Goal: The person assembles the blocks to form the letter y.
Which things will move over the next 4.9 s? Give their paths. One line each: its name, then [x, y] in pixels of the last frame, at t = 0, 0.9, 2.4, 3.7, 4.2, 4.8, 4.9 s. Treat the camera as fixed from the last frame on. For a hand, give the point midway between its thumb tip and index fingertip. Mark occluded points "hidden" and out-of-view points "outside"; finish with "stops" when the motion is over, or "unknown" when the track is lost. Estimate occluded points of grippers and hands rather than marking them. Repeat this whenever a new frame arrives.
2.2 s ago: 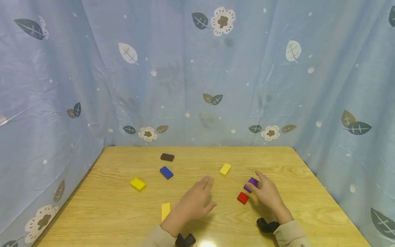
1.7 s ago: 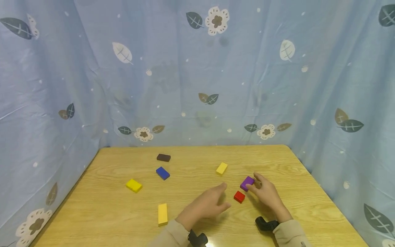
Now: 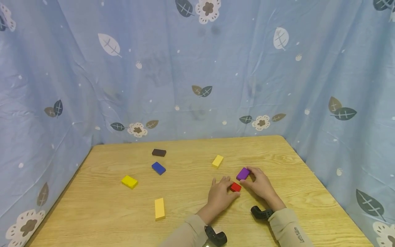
small red block: [236, 187] [232, 183] [217, 176] [205, 176] stops
purple block: [243, 174] [244, 175] [236, 171] [217, 171] [213, 170] stops
left hand: [238, 189] [234, 183] [220, 178] [208, 177] stops
right hand: [246, 174] [246, 174] [238, 172] [218, 171] [215, 170] stops

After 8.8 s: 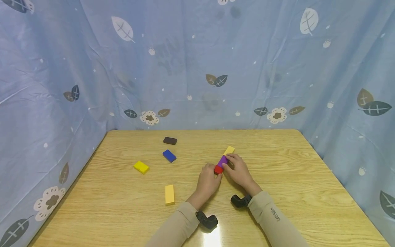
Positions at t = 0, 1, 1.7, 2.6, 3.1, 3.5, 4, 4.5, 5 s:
left hand: [221, 173] [220, 172] [217, 167] [184, 150] [171, 151] [171, 153] stops

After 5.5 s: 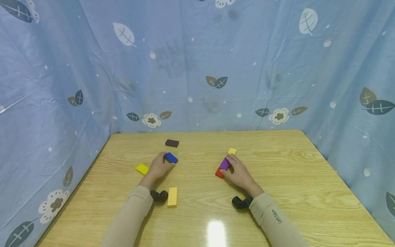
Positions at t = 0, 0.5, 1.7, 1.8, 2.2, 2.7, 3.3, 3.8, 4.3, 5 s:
blue block: [171, 158] [170, 158] [169, 156] [169, 155] [175, 153] [187, 151] [199, 154] [205, 158] [207, 162] [209, 165]
left hand: [170, 158] [170, 159] [168, 156] [169, 155] [175, 153] [187, 151] [199, 153] [206, 158] [208, 162] [210, 165]

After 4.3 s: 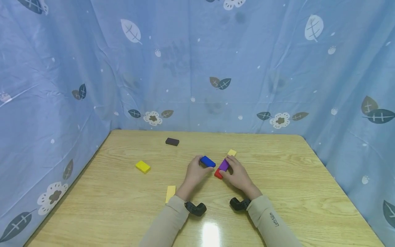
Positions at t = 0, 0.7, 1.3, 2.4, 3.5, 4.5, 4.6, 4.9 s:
left hand: [209, 162] [210, 165] [211, 166] [211, 166] [207, 161] [185, 146] [183, 146] [181, 145]

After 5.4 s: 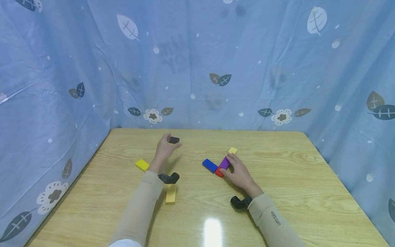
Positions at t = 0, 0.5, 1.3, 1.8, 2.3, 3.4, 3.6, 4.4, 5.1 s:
dark brown block: [173, 140] [174, 140] [171, 140] [172, 140] [171, 140] [167, 137] [166, 137] [182, 136] [194, 140]
left hand: [176, 138] [174, 138] [171, 140] [170, 141] [170, 140] [167, 137] [166, 137] [182, 136] [194, 140]

